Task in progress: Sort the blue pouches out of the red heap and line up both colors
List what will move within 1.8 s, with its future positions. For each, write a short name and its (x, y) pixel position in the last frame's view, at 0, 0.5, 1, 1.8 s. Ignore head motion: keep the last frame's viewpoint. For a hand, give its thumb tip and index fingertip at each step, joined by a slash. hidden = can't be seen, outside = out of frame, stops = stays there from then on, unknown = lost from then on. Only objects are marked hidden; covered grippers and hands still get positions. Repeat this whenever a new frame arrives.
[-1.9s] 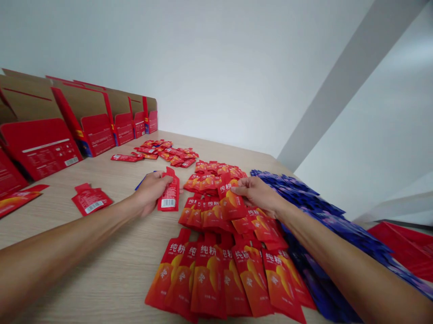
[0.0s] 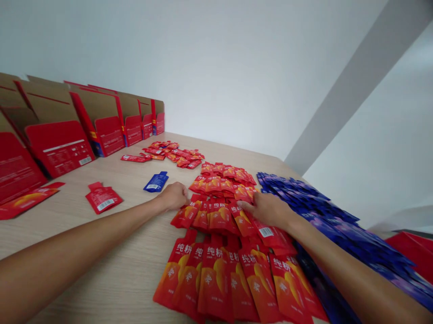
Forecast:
red mango pouch: (104, 198) (106, 200) (114, 179) (192, 219)
left hand: (190, 203)/(187, 201) (127, 191)/(99, 190) (121, 192)/(121, 185) (208, 205)/(194, 204)
right hand: (239, 201)/(255, 208) (244, 198)/(258, 208) (250, 203)/(259, 206) (244, 203)/(252, 208)

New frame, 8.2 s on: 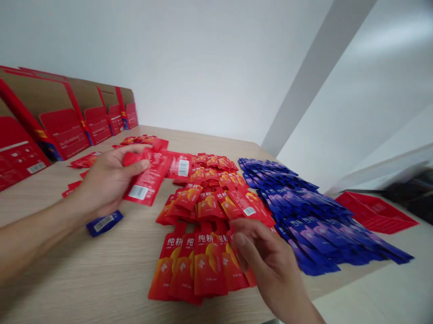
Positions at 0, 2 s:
bunch of red mango pouches: (153, 173) (259, 257)
left hand: (155, 164)/(151, 151) (237, 222)/(230, 221)
right hand: (236, 235)/(229, 233) (262, 272)/(273, 242)

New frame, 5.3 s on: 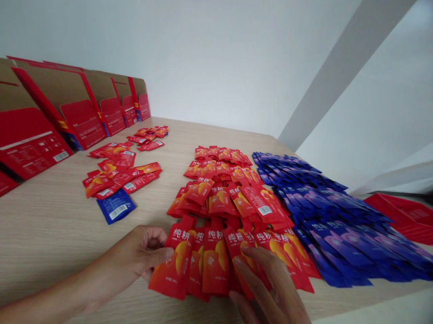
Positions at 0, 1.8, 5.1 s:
bunch of red mango pouches: hidden (172, 138) (196, 261)
left hand: (182, 252)/(172, 258) (185, 135)/(177, 128) unknown
right hand: (239, 288)/(235, 264) (246, 264)/(245, 242) unknown

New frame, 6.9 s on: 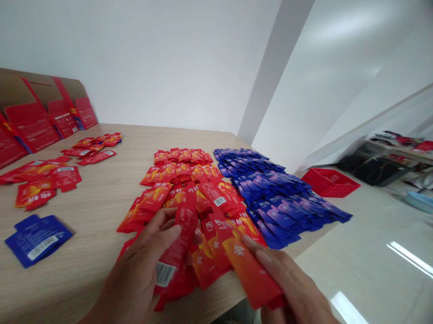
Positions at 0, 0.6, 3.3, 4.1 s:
red mango pouch: (252, 268) (242, 244) (239, 237) (239, 237)
red mango pouch: (174, 248) (164, 268) (194, 257) (194, 257)
bunch of red mango pouches: hidden hidden (72, 137) (150, 100)
left hand: (175, 225)/(181, 209) (196, 243)/(166, 242) (76, 141)/(58, 136) (148, 105)/(140, 98)
right hand: (258, 278)/(250, 253) (263, 258)/(256, 237) unknown

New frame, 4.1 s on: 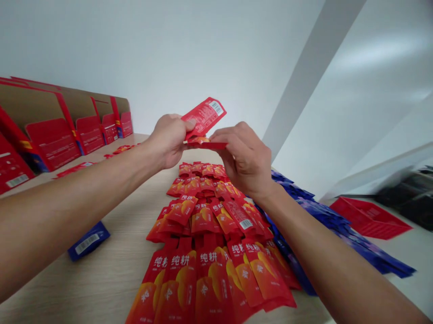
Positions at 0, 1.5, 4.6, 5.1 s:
bunch of red mango pouches: (203, 124) (169, 157) hidden hidden
left hand: (196, 126)/(192, 121) (165, 151)/(160, 145) (129, 169)/(126, 172) (132, 170)/(128, 165)
right hand: (215, 140)/(210, 146) (175, 170)/(180, 157) (230, 206)/(227, 208) (231, 222)/(227, 226)

